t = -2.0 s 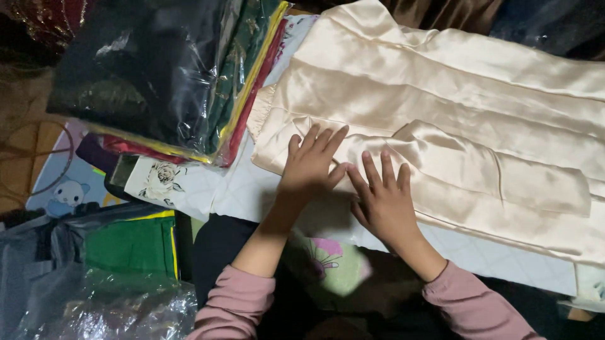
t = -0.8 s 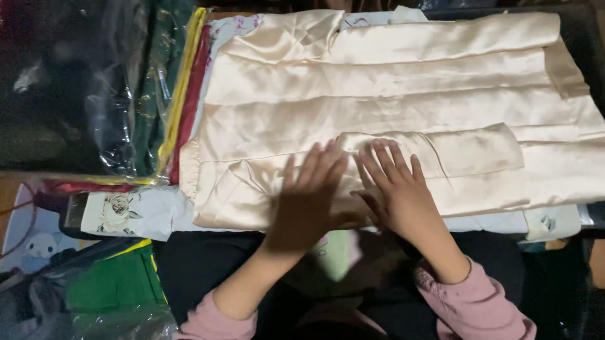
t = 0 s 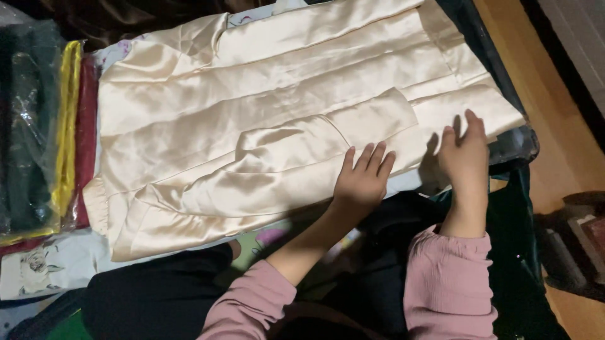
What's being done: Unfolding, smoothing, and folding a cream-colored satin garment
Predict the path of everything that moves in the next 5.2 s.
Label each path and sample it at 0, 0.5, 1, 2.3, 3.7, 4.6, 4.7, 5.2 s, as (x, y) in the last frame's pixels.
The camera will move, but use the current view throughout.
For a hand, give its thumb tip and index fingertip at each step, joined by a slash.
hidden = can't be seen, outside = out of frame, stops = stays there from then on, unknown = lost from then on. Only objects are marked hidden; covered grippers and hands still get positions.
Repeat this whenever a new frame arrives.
cream satin garment: (288, 132) (290, 126) (298, 126) (303, 137) (285, 135) (296, 154) (296, 152) (302, 155)
left hand: (384, 169)/(394, 152) (383, 178)/(401, 143) (383, 165)/(385, 136) (297, 125)/(294, 103) (322, 40)/(309, 27) (349, 88)/(367, 79) (356, 102)/(372, 90) (361, 142)/(372, 125)
right hand: (447, 129)/(468, 112) (487, 131)/(519, 121) (479, 123)/(537, 92) (300, 124)/(299, 101) (355, 117)/(364, 99) (428, 55)/(414, 84) (425, 58)/(431, 83) (492, 114)/(568, 121)

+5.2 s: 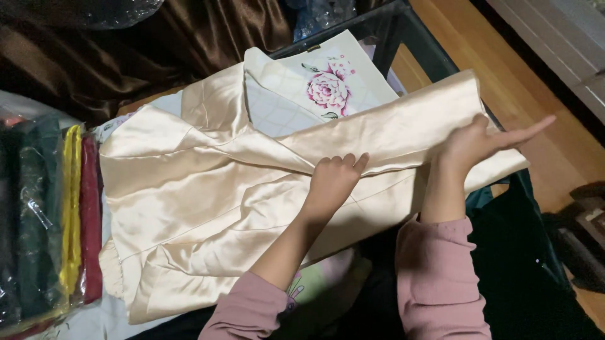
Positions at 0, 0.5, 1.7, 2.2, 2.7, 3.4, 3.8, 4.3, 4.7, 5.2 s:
cream satin garment: (298, 189) (291, 196) (305, 198) (292, 214) (282, 226) (246, 255) (240, 260) (264, 236) (277, 224) (291, 211)
left hand: (352, 169)/(360, 152) (347, 185)/(361, 172) (281, 261)/(247, 224) (269, 259)/(244, 231) (262, 278)/(232, 246) (138, 319)/(133, 314) (142, 336)/(129, 310) (164, 277)/(162, 258) (230, 246)/(220, 224) (273, 221)/(269, 225)
right hand: (476, 124)/(552, 122) (347, 139)/(346, 118) (245, 167)/(253, 160) (257, 247)/(261, 235) (227, 224)/(232, 227) (231, 231)/(235, 232) (239, 246)/(258, 237) (255, 258)/(261, 239) (289, 218)/(259, 213) (336, 207)/(329, 187)

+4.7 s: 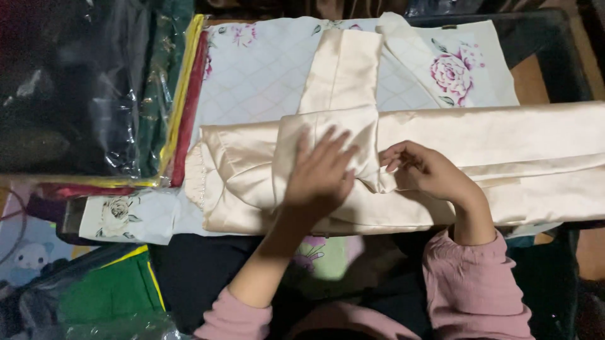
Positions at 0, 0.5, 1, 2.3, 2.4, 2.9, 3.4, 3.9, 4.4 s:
cream satin garment: (406, 172) (408, 168) (406, 171) (400, 170) (399, 169) (390, 170) (389, 167) (390, 172) (400, 171)
left hand: (352, 171)/(358, 147) (395, 168)/(386, 170) (414, 169)/(418, 160) (485, 158)/(481, 132) (495, 163)/(497, 137) (503, 160)/(511, 134) (502, 166)/(503, 132) (504, 165)/(505, 142) (464, 143)/(456, 118)
right hand: (412, 172)/(384, 155) (450, 184)/(453, 163) (455, 176)/(452, 173) (532, 130)/(545, 107) (513, 138)/(514, 117) (601, 148)/outside (507, 134)/(501, 122) (574, 129)/(595, 129) (492, 137)/(498, 123)

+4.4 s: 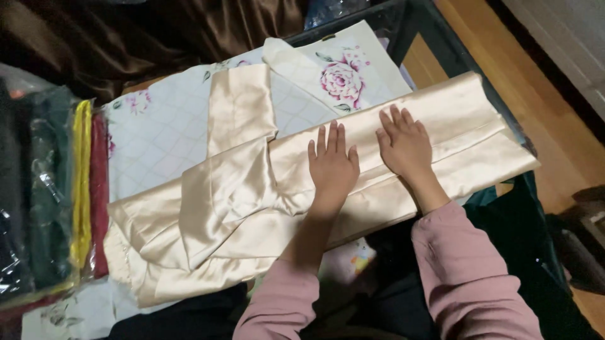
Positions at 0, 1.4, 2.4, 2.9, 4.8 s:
cream satin garment: (317, 194) (302, 215) (277, 223) (245, 237) (262, 225)
left hand: (355, 148)/(341, 126) (208, 280)/(200, 255) (190, 239)/(190, 219) (116, 251)/(92, 244) (223, 247)/(208, 220)
right hand: (378, 131)/(381, 114) (301, 278)/(273, 270) (211, 226)/(210, 205) (233, 194)/(237, 168) unknown

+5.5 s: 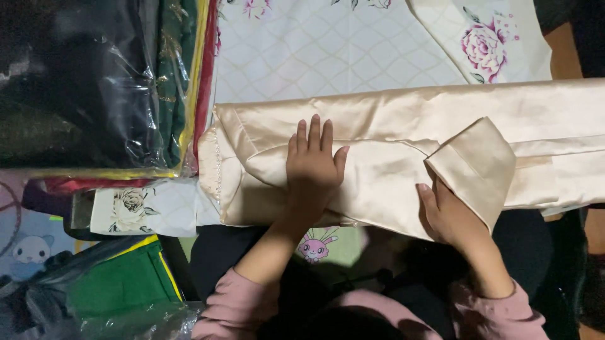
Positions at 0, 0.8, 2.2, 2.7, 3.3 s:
cream satin garment: (411, 156) (428, 151) (435, 154) (437, 162) (436, 156)
left hand: (347, 146)/(331, 121) (394, 217)/(397, 166) (426, 164)/(429, 139) (421, 179)/(429, 166) (386, 163)/(380, 128)
right hand: (418, 178)/(430, 155) (445, 179)/(497, 161) (562, 142)/outside outside (462, 135)/(471, 110)

